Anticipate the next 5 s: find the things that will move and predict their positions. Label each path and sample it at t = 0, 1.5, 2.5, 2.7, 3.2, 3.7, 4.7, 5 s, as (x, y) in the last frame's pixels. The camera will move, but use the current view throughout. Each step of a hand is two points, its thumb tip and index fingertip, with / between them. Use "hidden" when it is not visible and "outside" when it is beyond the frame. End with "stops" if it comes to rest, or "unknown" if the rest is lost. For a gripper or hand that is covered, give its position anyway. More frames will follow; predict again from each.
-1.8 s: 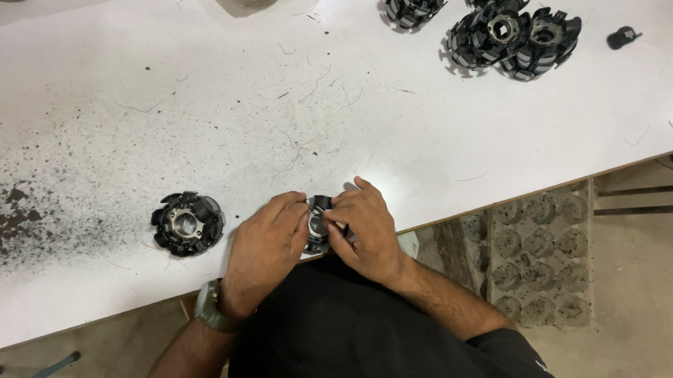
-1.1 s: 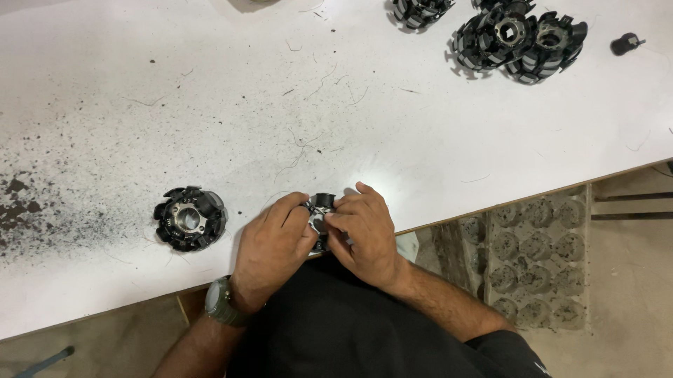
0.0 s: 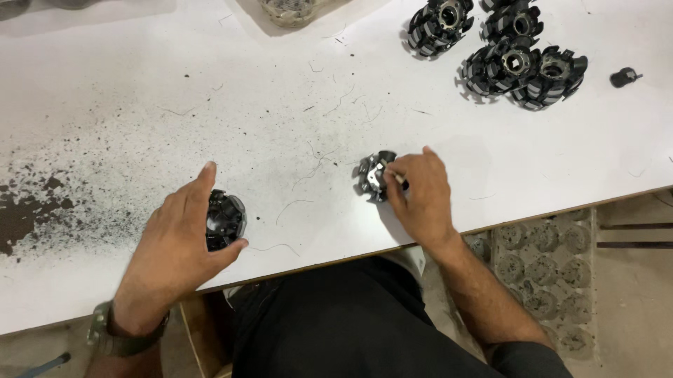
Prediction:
small knife with taped handle: (400, 180) (350, 238) (348, 239) (345, 241) (357, 236) (347, 227) stops
black stator core with metal hub: (380, 175) (409, 142) stops
black stator core with metal hub: (217, 218) (316, 229) (319, 229) (319, 230) (319, 231) (314, 226) (323, 229) (322, 228)
left hand: (244, 244)/(206, 167) (322, 230)/(315, 223) (319, 228)/(315, 226) (319, 230)/(315, 227) (315, 236)/(301, 223) (305, 223)/(302, 204) (310, 222)/(308, 211) (306, 227)/(305, 219)
right hand: (387, 177)/(391, 171) (337, 239)/(340, 226) (336, 238)/(339, 227) (334, 240)/(335, 230) (346, 234)/(349, 226) (336, 226)/(339, 221) (330, 232)/(333, 221) (333, 231)/(335, 220)

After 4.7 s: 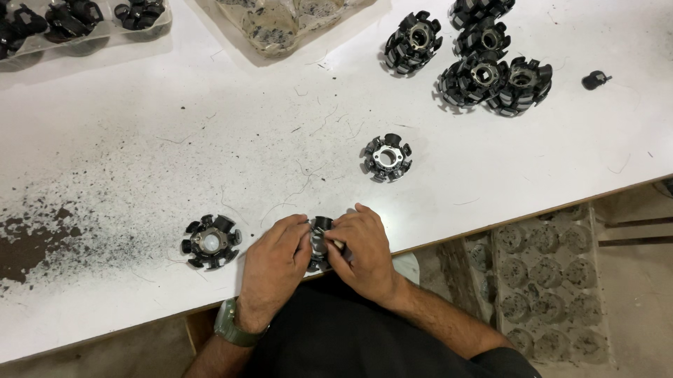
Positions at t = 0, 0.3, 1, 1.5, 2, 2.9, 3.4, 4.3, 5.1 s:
small knife with taped handle: (338, 244) (339, 243) (346, 235) (361, 217) (331, 229) (321, 241) (324, 244) (330, 236) (324, 244)
black stator core with metal hub: (319, 243) (317, 241) (329, 236) (368, 192) stops
black stator core with metal hub: (210, 242) (210, 242) (210, 242) (289, 237) (294, 237) (296, 237) (299, 237) (300, 238) (304, 242)
left hand: (307, 236)/(305, 226) (304, 241)/(302, 234) (293, 239)/(277, 231) (319, 247)/(279, 216) (264, 250)/(250, 234) (303, 241)/(300, 235) (301, 239)/(295, 236) (295, 235)/(286, 228) (293, 235)/(293, 224)
right hand: (327, 245)/(328, 233) (329, 244)/(330, 233) (339, 234)/(340, 224) (353, 214)/(357, 207) (321, 232)/(321, 222) (314, 243)/(315, 232) (317, 247)/(317, 236) (322, 237)/(322, 228) (317, 246)/(316, 235)

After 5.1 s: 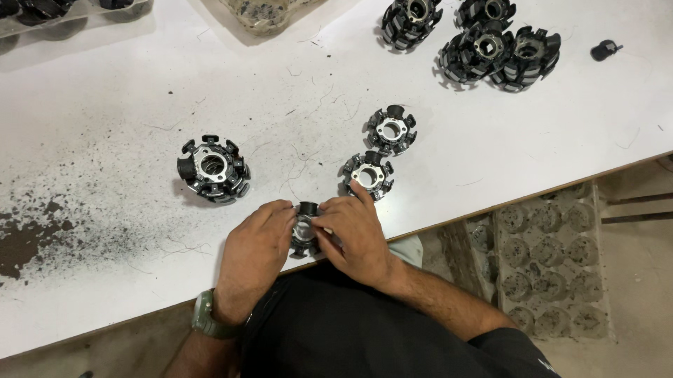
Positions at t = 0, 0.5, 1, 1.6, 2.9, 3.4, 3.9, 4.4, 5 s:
small knife with taped handle: (325, 230) (324, 234) (373, 210) (430, 181) (307, 260) (342, 211) (328, 252) (355, 210) (347, 219)
black stator core with metal hub: (304, 229) (305, 231) (309, 231) (368, 175) (425, 63) stops
black stator core with metal hub: hidden hidden hidden hidden hidden (218, 182) (208, 197) (314, 219) (316, 225)
left hand: (293, 221)/(293, 211) (288, 228)/(286, 224) (301, 233)/(297, 224) (386, 206)/(367, 147) (251, 181)/(189, 138) (252, 197)/(204, 146) (252, 221)/(205, 155) (324, 236)/(320, 204) (319, 226)/(315, 216)
right hand: (318, 232)/(316, 221) (318, 234)/(314, 223) (319, 233)/(319, 224) (428, 187)/(438, 181) (307, 260)/(304, 253) (344, 217)/(346, 207) (329, 254)/(327, 246) (354, 216)/(355, 207) (340, 220)/(341, 213)

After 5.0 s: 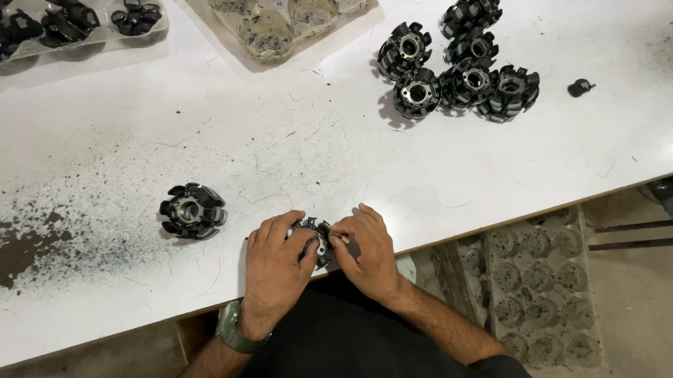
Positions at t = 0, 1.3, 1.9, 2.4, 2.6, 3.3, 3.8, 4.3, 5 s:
small knife with taped handle: (342, 238) (336, 251) (343, 244) (342, 241) (340, 240) (339, 252) (336, 253) (333, 242) (343, 258)
black stator core with metal hub: (311, 244) (315, 243) (313, 244) (312, 244) (311, 244) (319, 250) (320, 251) stops
left hand: (314, 245)/(310, 235) (316, 245)/(312, 244) (312, 241)/(302, 232) (305, 235)/(304, 224) (303, 241)/(303, 230) (305, 245)/(304, 238) (308, 252)/(306, 244) stops
right hand: (335, 239)/(336, 232) (327, 250)/(329, 242) (332, 242)/(335, 236) (332, 241)/(334, 235) (330, 240)/(332, 234) (329, 252)/(330, 242) (325, 255)/(328, 246) (327, 255)/(331, 248) (330, 253)/(335, 248)

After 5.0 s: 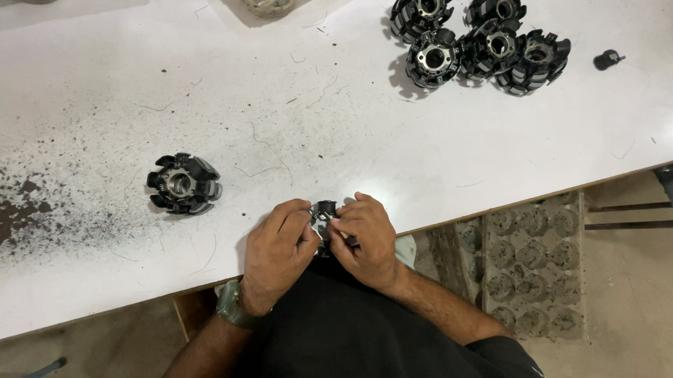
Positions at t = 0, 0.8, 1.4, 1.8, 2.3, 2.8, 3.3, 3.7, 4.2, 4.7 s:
small knife with taped handle: (343, 234) (336, 235) (372, 205) (397, 185) (331, 223) (326, 222) (329, 222) (325, 225) (334, 216) (334, 218)
black stator core with metal hub: (324, 228) (323, 227) (353, 198) (406, 135) stops
black stator core with metal hub: (181, 184) (181, 184) (181, 184) (267, 203) (301, 213) stops
left hand: (309, 224)/(307, 216) (309, 228)/(306, 224) (229, 206)/(163, 160) (291, 223)/(239, 156) (303, 217)/(295, 203) (302, 220)/(301, 212) (304, 217)/(300, 215) (305, 217)/(302, 214) (302, 211)/(291, 199) (294, 220)/(295, 206)
right hand: (329, 229)/(335, 224) (328, 235)/(333, 229) (360, 200)/(365, 193) (391, 188)/(397, 180) (323, 224)/(326, 214) (318, 224)/(318, 211) (318, 224)/(320, 213) (318, 224)/(318, 215) (323, 216)/(325, 208) (322, 217)/(324, 209)

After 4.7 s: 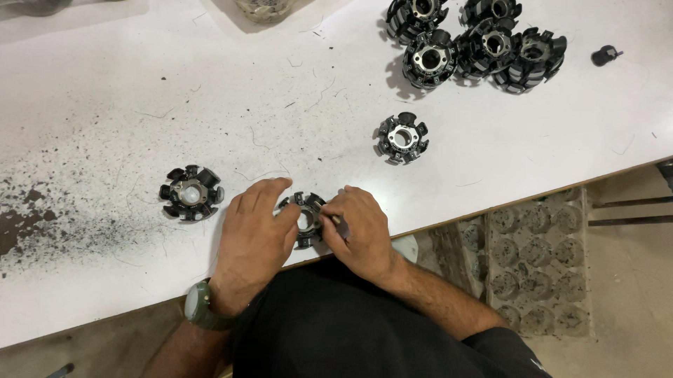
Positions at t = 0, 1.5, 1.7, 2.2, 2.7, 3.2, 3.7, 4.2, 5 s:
small knife with taped handle: (335, 219) (365, 214) (405, 180) (354, 198) (327, 207) (322, 224) (321, 222) (321, 226) (328, 216)
black stator core with metal hub: (304, 219) (345, 212) (388, 179) (402, 166) stops
black stator core with metal hub: (190, 193) (190, 193) (199, 188) (298, 209) (289, 214) (295, 218) stops
left hand: (295, 222)/(296, 208) (257, 202)/(221, 187) (238, 200)/(170, 151) (314, 221)/(293, 211) (283, 233)/(274, 210) (297, 222)/(291, 212) (302, 220)/(297, 214) (299, 218)/(294, 216) (295, 218)/(285, 208)
right hand: (323, 218)/(325, 211) (352, 211)/(356, 202) (394, 178)/(398, 173) (355, 205)/(358, 197) (318, 209)/(319, 199) (316, 227)/(315, 213) (313, 224)/(314, 213) (313, 227)/(313, 216) (317, 216)/(320, 208)

